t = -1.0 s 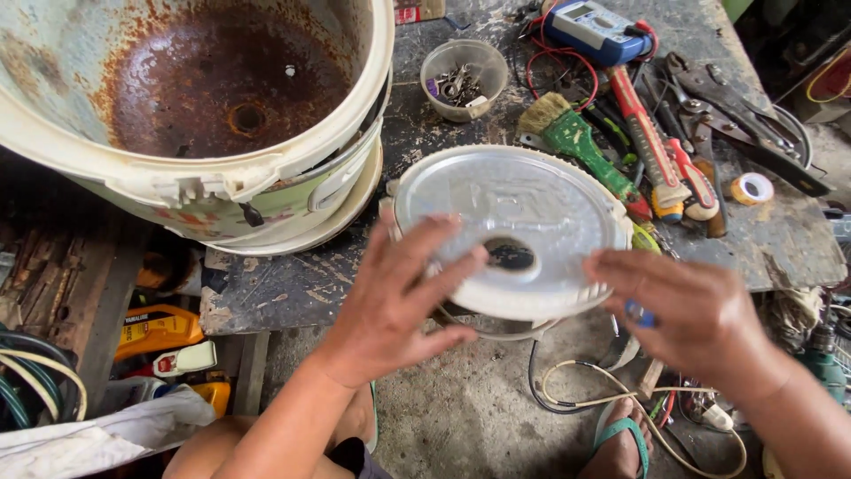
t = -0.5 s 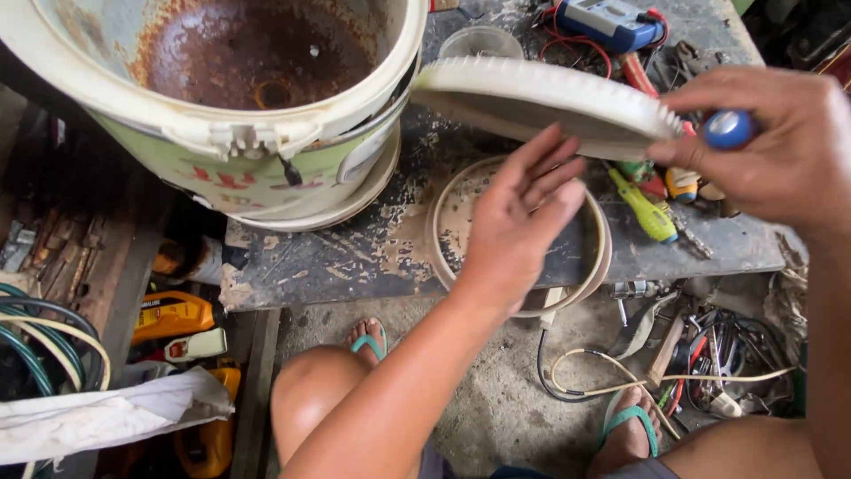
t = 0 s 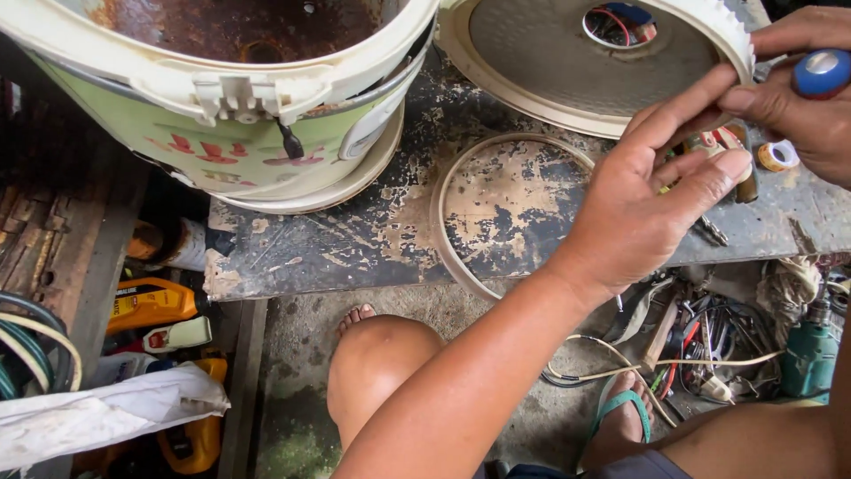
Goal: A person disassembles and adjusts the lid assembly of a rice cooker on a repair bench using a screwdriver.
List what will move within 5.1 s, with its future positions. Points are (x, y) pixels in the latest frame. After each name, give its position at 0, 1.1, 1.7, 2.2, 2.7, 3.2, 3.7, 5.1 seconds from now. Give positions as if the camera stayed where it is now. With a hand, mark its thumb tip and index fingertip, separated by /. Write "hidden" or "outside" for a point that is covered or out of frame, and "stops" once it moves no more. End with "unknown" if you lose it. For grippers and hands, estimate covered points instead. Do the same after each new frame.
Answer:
round metal inner lid plate: (594, 51) (614, 47) (576, 94) (541, 205) (531, 214) (535, 212) (547, 194) (549, 166)
cream plastic toothed lid ring: (594, 53) (613, 51) (576, 86) (533, 212) (525, 216) (529, 217) (529, 215) (547, 180)
blue-handled screwdriver: (822, 73) (845, 68) (799, 142) (650, 287) (622, 301) (561, 309) (610, 281) (666, 247)
left hand: (735, 163)/(729, 75) (779, 223)/(733, 95) (704, 329)/(698, 314) (535, 315)/(524, 298) (537, 315)/(533, 289) (541, 318)/(537, 303) (540, 313)/(546, 302) (585, 243)/(594, 215)
right hand: (723, 88)/(739, 48) (752, 77)/(778, 40) (700, 158)/(715, 121) (613, 286)/(604, 257) (603, 297)/(591, 277) (542, 322)/(518, 289) (568, 297)/(549, 271) (590, 274)/(588, 208)

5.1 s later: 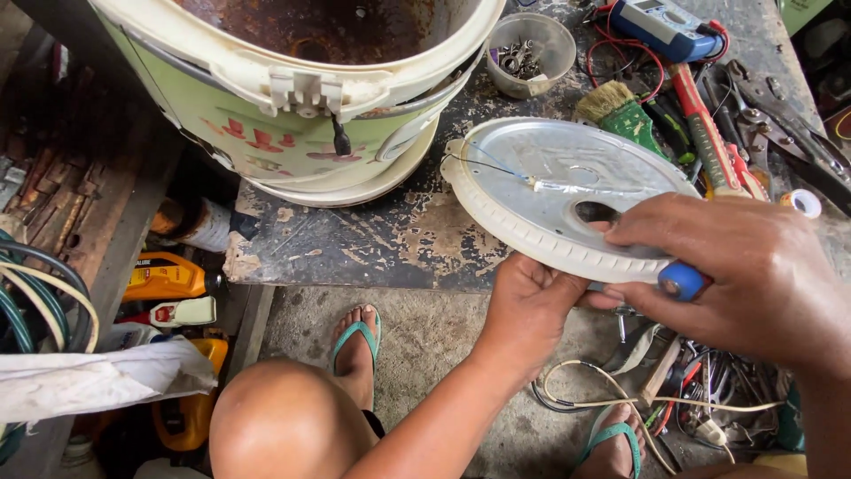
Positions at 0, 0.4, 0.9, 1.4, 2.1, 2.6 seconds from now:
round metal inner lid plate: (574, 189) (569, 220) (588, 200) (609, 240) (706, 129) (692, 134)
cream plastic toothed lid ring: (569, 202) (560, 230) (545, 231) (549, 230) stops
blue-handled screwdriver: (681, 281) (639, 321) (712, 287) (803, 343) (679, 220) (612, 330)
left hand: (599, 268)/(610, 242) (569, 340)/(569, 283) (548, 324)/(551, 298) (540, 332)/(509, 369) (545, 332)/(554, 316) (548, 332)/(553, 315)
right hand: (602, 298)/(607, 234) (596, 320)/(572, 301) (629, 292)/(619, 270) (708, 352)/(681, 328) (660, 209)/(645, 189) (582, 326)/(564, 314)

